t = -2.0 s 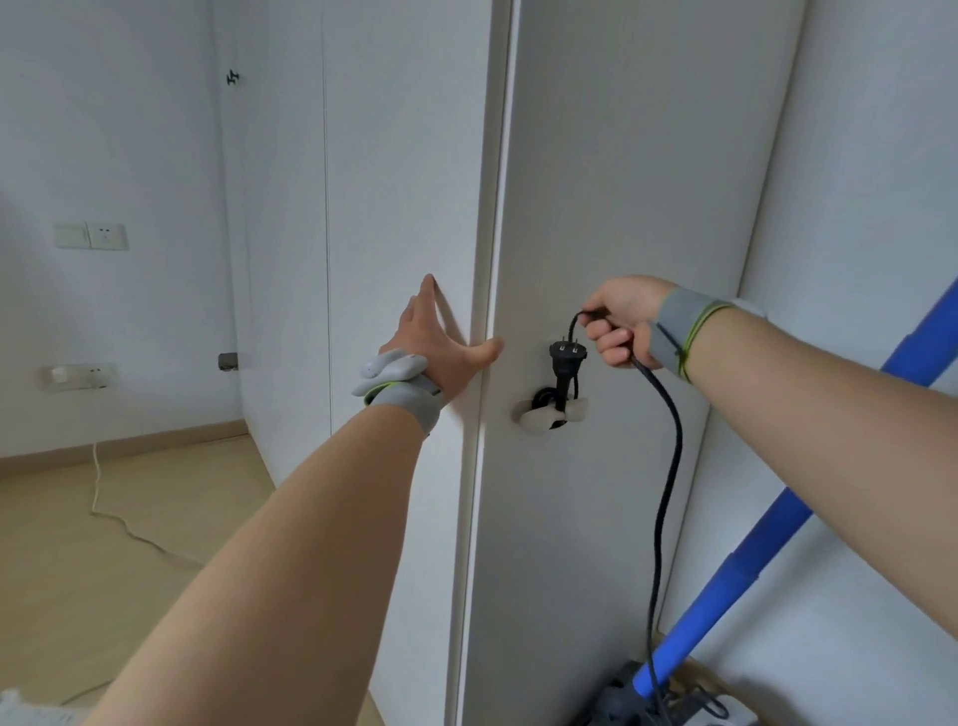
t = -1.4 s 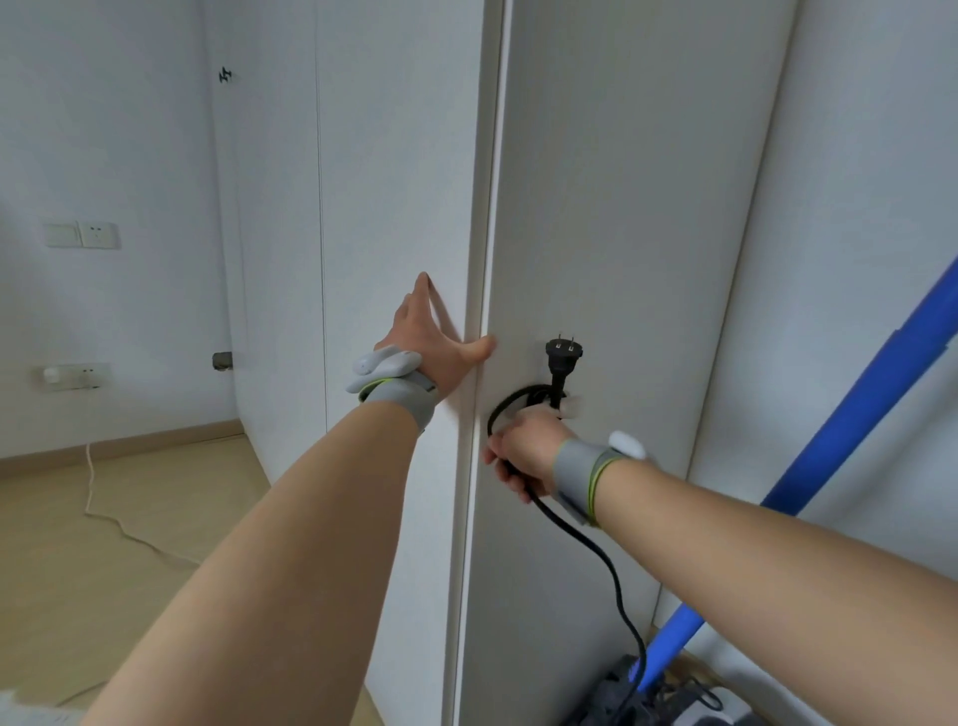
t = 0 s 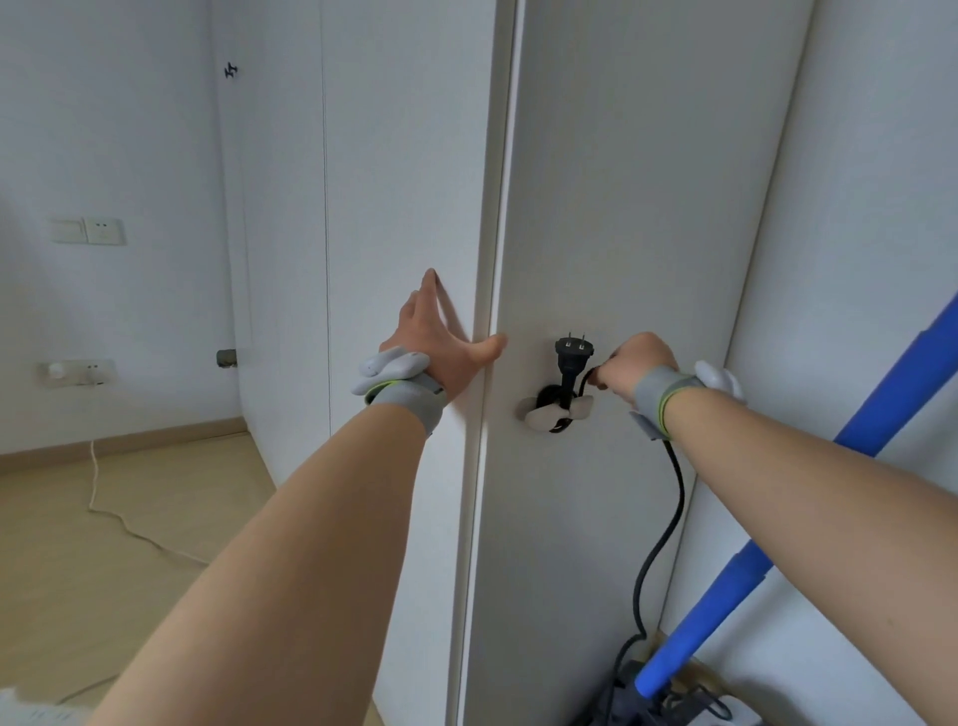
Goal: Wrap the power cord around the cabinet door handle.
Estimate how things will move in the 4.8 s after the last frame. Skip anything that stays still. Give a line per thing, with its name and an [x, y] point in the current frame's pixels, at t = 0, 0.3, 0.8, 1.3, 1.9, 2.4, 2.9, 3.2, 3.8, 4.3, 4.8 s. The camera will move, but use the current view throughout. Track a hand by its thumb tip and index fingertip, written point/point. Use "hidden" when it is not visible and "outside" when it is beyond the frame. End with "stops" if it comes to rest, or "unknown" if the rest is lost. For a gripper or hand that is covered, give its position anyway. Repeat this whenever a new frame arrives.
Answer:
black power cord with plug: [678, 476] [659, 416] [605, 488] [543, 535] [591, 544] [665, 531] [632, 439] [604, 433] [570, 570] [619, 568] [659, 529]
right hand: [594, 381]/[607, 385] [592, 321]/[595, 326] [532, 371]/[522, 384] [509, 443]/[504, 473] [542, 453]/[552, 488] [598, 455]/[609, 465] [602, 324]/[617, 336] [573, 301]/[570, 313] [512, 482]/[495, 456] [526, 462]/[545, 496] [586, 458]/[600, 483]

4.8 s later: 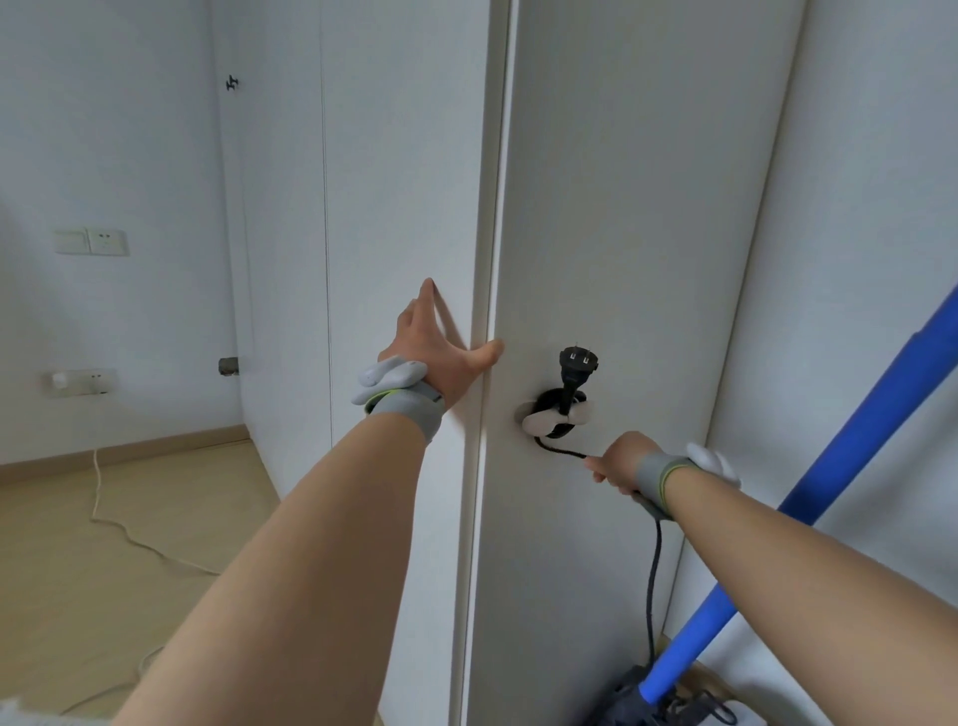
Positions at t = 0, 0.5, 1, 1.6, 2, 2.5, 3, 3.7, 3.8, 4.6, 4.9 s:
black power cord with plug: [659, 531] [650, 470] [650, 469] [587, 577] [574, 540] [659, 546] [690, 468] [597, 487] [584, 514] [559, 564] [584, 558]
right hand: [586, 462]/[599, 487] [592, 372]/[616, 383] [565, 332]/[549, 350] [514, 461]/[510, 482] [549, 485]/[543, 497] [578, 458]/[602, 491] [589, 366]/[614, 376] [540, 352]/[539, 366] [519, 398]/[514, 416] [516, 469]/[520, 486] [521, 478]/[532, 510]

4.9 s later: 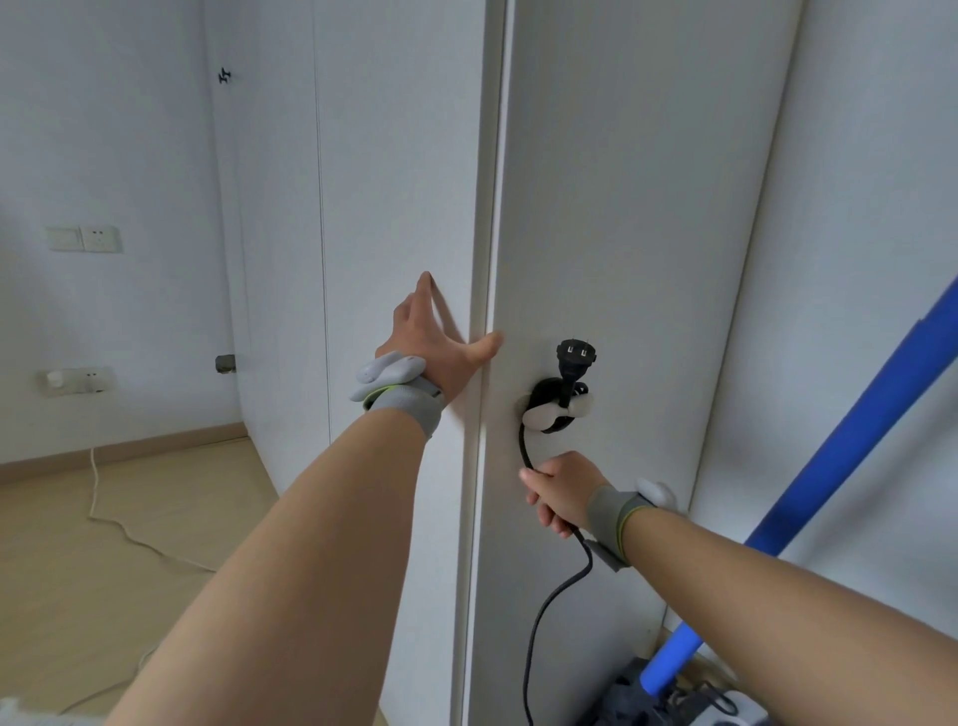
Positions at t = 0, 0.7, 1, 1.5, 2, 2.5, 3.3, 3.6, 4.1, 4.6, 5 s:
black power cord with plug: [585, 551] [644, 512] [630, 472] [585, 460] [546, 529] [565, 536] [632, 533] [640, 499] [634, 465] [636, 524] [632, 561]
left hand: [496, 326]/[422, 268] [497, 326]/[422, 268] [498, 326]/[423, 268] [497, 327]/[422, 269] [495, 327]/[421, 269] [496, 328]/[422, 270] [495, 326]/[421, 270] [495, 327]/[422, 270] [496, 325]/[421, 269] [495, 328]/[419, 278] [495, 331]/[420, 295]
right hand: [522, 471]/[533, 503] [602, 437]/[617, 455] [593, 369]/[635, 375] [576, 309]/[572, 324] [511, 432]/[501, 452] [518, 459]/[512, 490] [564, 445]/[602, 471] [581, 392]/[621, 391] [623, 398]/[628, 393] [602, 458]/[638, 462] [583, 478]/[610, 505]

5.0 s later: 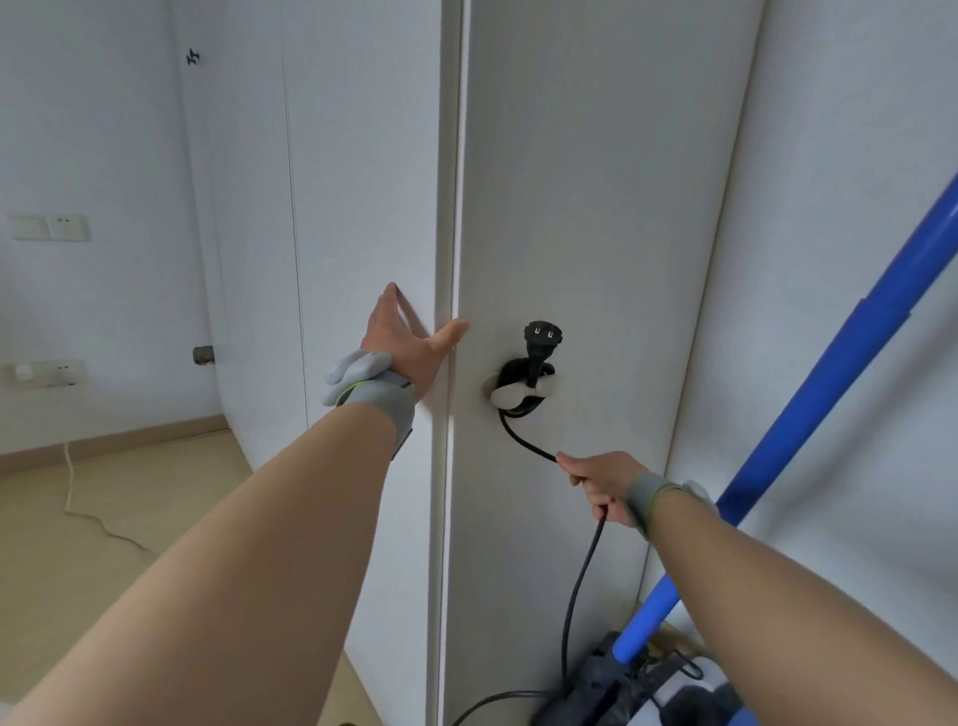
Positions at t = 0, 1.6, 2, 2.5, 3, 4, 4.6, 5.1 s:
black power cord with plug: [597, 533] [511, 647] [505, 691] outside outside [533, 685] [534, 589] [599, 550]
left hand: [461, 312]/[388, 278] outside outside outside outside [530, 599]/[535, 615] [492, 581]/[494, 589] [483, 322]/[406, 282]
right hand: [552, 456]/[577, 481] outside outside outside outside [584, 638]/[575, 639] [523, 496]/[519, 524] [541, 440]/[570, 479]

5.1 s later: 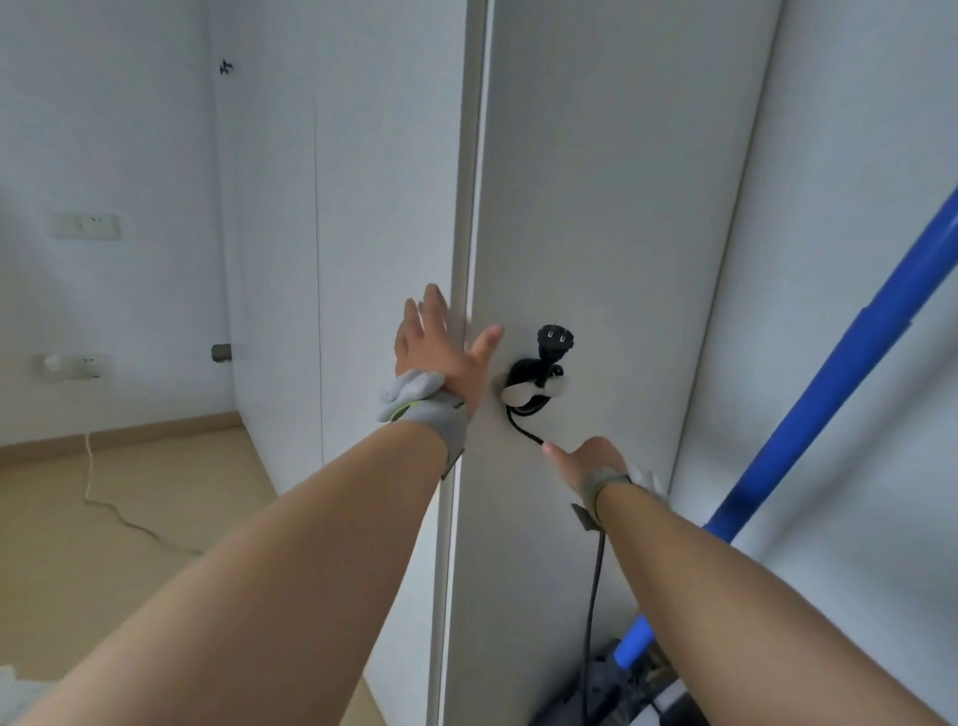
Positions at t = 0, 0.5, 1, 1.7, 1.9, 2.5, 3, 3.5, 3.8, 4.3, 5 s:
black power cord with plug: [600, 546] [624, 448] [639, 408] [540, 494] [535, 523] [554, 498] [588, 512] [650, 483] [621, 439] [557, 462] [542, 546]
left hand: [493, 321]/[422, 281] [461, 290]/[415, 255] [460, 300]/[417, 259] stops
right hand: [546, 439]/[573, 478] [568, 380]/[595, 379] [563, 289]/[576, 296] [477, 401]/[471, 421] [482, 389]/[462, 415] [525, 438]/[514, 458] [567, 467]/[560, 486] [563, 380]/[602, 388] [568, 319]/[593, 317] [519, 323]/[518, 348] [498, 428]/[496, 437]

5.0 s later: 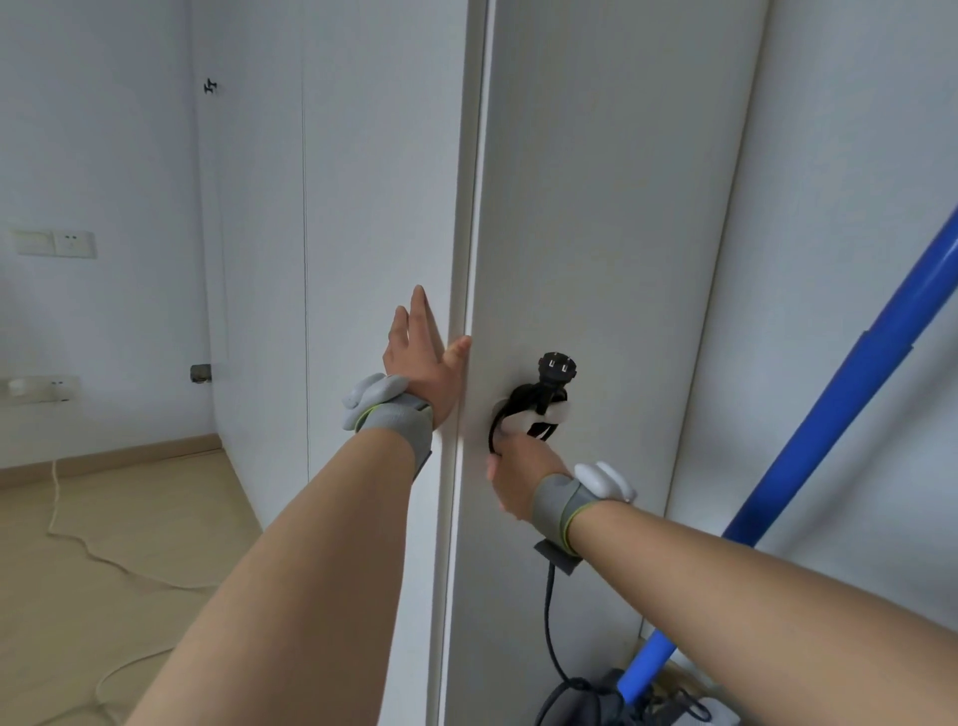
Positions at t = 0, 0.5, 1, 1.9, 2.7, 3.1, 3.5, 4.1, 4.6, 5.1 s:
black power cord with plug: [549, 584] [583, 565] [608, 559] [663, 418] [590, 457] [505, 532] [538, 540] [556, 568] [567, 585] [555, 505]
right hand: [500, 457]/[498, 466] [500, 452]/[531, 497] [543, 467]/[578, 496] [570, 336]/[592, 348] [528, 363]/[520, 380] [495, 443]/[489, 460] [494, 456]/[494, 487] [507, 501]/[515, 513] [528, 558]/[513, 544] [548, 557]/[572, 535]

